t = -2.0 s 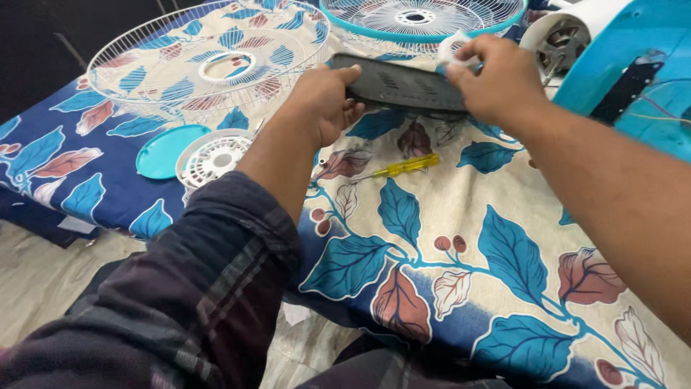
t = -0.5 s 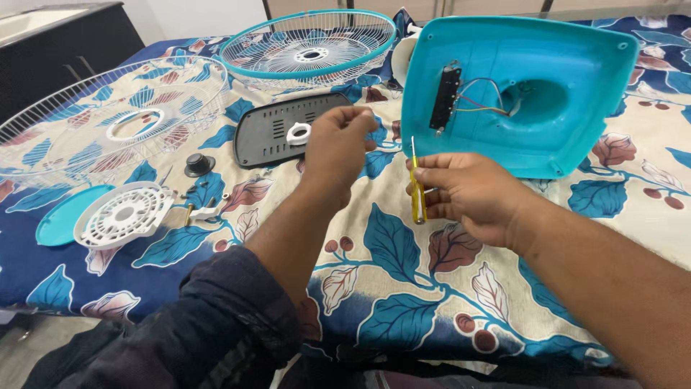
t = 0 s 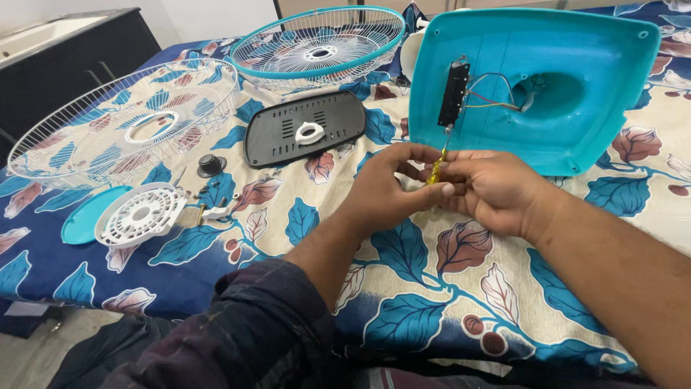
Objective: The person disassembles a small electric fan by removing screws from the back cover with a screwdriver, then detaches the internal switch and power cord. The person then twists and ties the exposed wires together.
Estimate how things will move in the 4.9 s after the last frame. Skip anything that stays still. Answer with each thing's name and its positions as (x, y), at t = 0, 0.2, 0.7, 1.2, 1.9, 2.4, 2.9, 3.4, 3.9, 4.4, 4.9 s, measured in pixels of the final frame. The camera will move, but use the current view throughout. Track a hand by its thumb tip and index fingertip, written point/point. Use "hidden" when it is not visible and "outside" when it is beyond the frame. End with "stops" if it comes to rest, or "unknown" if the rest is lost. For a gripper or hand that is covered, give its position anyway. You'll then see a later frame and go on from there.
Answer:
left hand: (448, 193)/(438, 159) (447, 194)/(436, 160) (447, 192)/(438, 164) (406, 139)/(403, 129) (422, 140)/(419, 123) (418, 130)/(423, 123) (434, 202)/(408, 103) (428, 207)/(410, 103) (439, 199)/(408, 106) stops
right hand: (447, 165)/(425, 162) (446, 164)/(421, 159) (448, 163)/(422, 161) (449, 156)/(426, 160) (446, 154)/(433, 158) (448, 135)/(438, 153) (444, 138)/(432, 156) (443, 156)/(435, 162) (460, 153)/(431, 166) (450, 145)/(439, 160) (442, 154)/(436, 163)

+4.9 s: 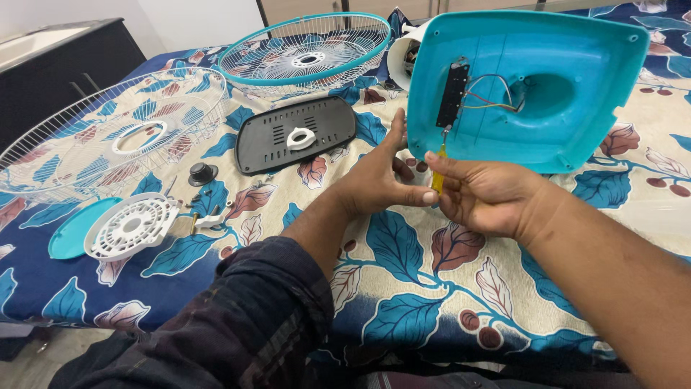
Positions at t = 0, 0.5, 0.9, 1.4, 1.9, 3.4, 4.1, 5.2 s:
yellow screwdriver: (439, 171) (436, 167) (446, 167) (490, 177) (492, 171) (315, 201) (211, 199) (264, 202)
teal fan base: (523, 91) (522, 89) (528, 88) (506, 90) stops
black push-button switch: (452, 95) (452, 95) (452, 95) (452, 95) (464, 85) (420, 103) stops
left hand: (431, 200)/(395, 111) (433, 199)/(394, 112) (434, 191)/(397, 112) (447, 142)/(430, 135) (452, 128)/(436, 132) (246, 154)/(252, 153) (201, 201)/(198, 202) (275, 159)/(272, 157)
right hand: (431, 155)/(426, 164) (436, 133)/(423, 157) (441, 143)/(429, 155) (480, 174)/(480, 164) (476, 177)/(477, 166) (315, 197)/(316, 184) (232, 202)/(234, 188) (310, 190)/(305, 170)

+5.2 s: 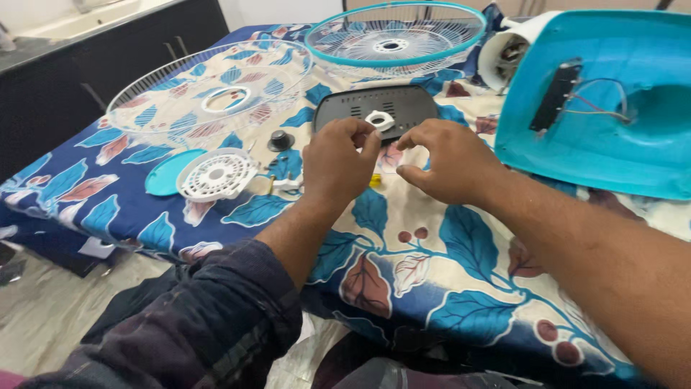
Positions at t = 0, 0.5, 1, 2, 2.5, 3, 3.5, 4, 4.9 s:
black push-button switch: (555, 97) (566, 91) (574, 94) (576, 179) (579, 173) (571, 171) (575, 179) (567, 173) (549, 173)
white cord with exposed wires: (623, 113) (623, 113) (623, 113) (623, 113) (628, 113) (627, 118) (631, 115) (621, 121) (635, 120)
left hand: (376, 135)/(370, 134) (551, 127)/(529, 95) (563, 128)/(534, 114) (566, 163)/(519, 147) (555, 170)/(532, 161) (569, 166)/(572, 142) (552, 161)/(540, 156) (567, 167)/(533, 130) (553, 164)/(546, 146)
right hand: (404, 171)/(401, 151) (558, 171)/(562, 162) (555, 176)/(564, 173) (575, 162)/(574, 142) (578, 164)/(584, 154) (580, 160)/(586, 154) (586, 158)/(592, 155) (585, 158)/(610, 169) (598, 151)/(583, 160)

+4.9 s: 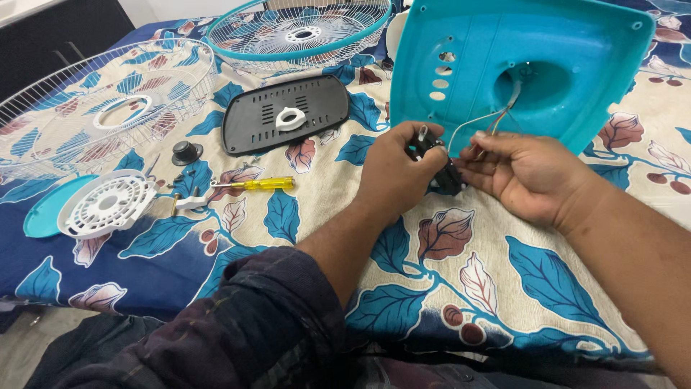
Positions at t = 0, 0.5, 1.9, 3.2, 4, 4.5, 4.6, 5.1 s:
teal fan base: (516, 76) (516, 76) (516, 76) (516, 76) (516, 76) (530, 98) (542, 107) (484, 169)
black push-button switch: (437, 162) (446, 168) (250, 177) (194, 165) stops
white cord with exposed wires: (511, 99) (507, 104) (510, 126) stops
left hand: (443, 151)/(438, 133) (453, 161)/(451, 136) (223, 190)/(228, 175) (163, 215)/(165, 202) (401, 107)/(370, 86) (413, 126)/(418, 116) (420, 139)/(427, 128) (356, 135)/(369, 138)
right hand: (486, 132)/(475, 142) (468, 141)/(457, 151) (258, 193)/(253, 171) (229, 168)/(236, 141) (454, 146)/(467, 132) (592, 107)/(632, 96) (614, 101)/(649, 101) (586, 173)/(601, 156)

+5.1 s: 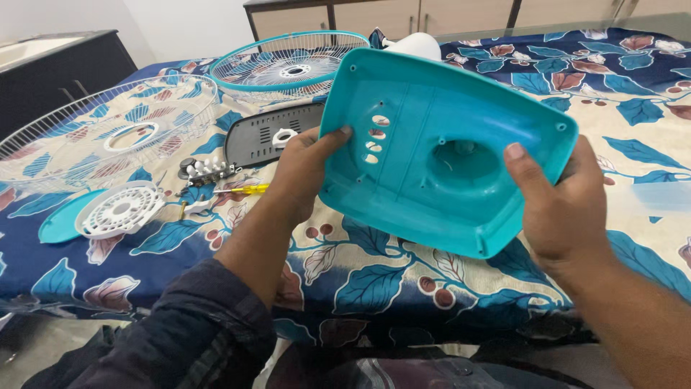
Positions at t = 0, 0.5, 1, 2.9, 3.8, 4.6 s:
teal fan base: (443, 151) (400, 179) (257, 231) hidden (517, 76) (517, 76)
white cord with exposed wires: (473, 132) (473, 132) (473, 132) (424, 139) (495, 138) (468, 128)
left hand: (347, 132)/(358, 137) (290, 165)/(305, 171) (99, 233)/(156, 219) (386, 186)/(387, 155) (401, 186)/(407, 176) (377, 127)/(379, 128)
right hand: (515, 151)/(528, 141) (458, 195)/(475, 164) (313, 282)/(347, 222) unknown

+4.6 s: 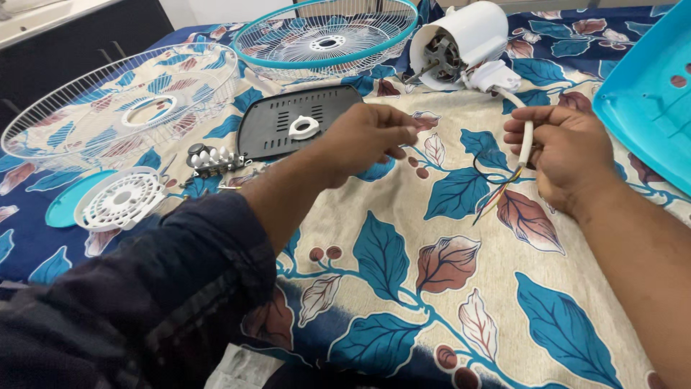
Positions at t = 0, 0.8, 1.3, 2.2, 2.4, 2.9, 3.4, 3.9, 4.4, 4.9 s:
white cord with exposed wires: (528, 135) (519, 153) (494, 155) (448, 152) (436, 157) stops
left hand: (416, 135)/(418, 134) (405, 57)/(388, 62) (441, 82)/(428, 92) (363, 195)/(353, 196) (346, 206)/(330, 188) (169, 189)/(164, 185) (177, 210)/(173, 198) (189, 213)/(190, 203) (194, 201)/(189, 194) (342, 230)/(337, 204)
right hand: (528, 129)/(518, 117) (521, 137)/(506, 135) (507, 140)/(489, 136) (476, 165)/(473, 152) (475, 164)/(473, 153) (442, 149)/(447, 136) (321, 198)/(319, 176) (322, 190)/(330, 145) (418, 153)/(427, 147) (440, 268)/(433, 223)

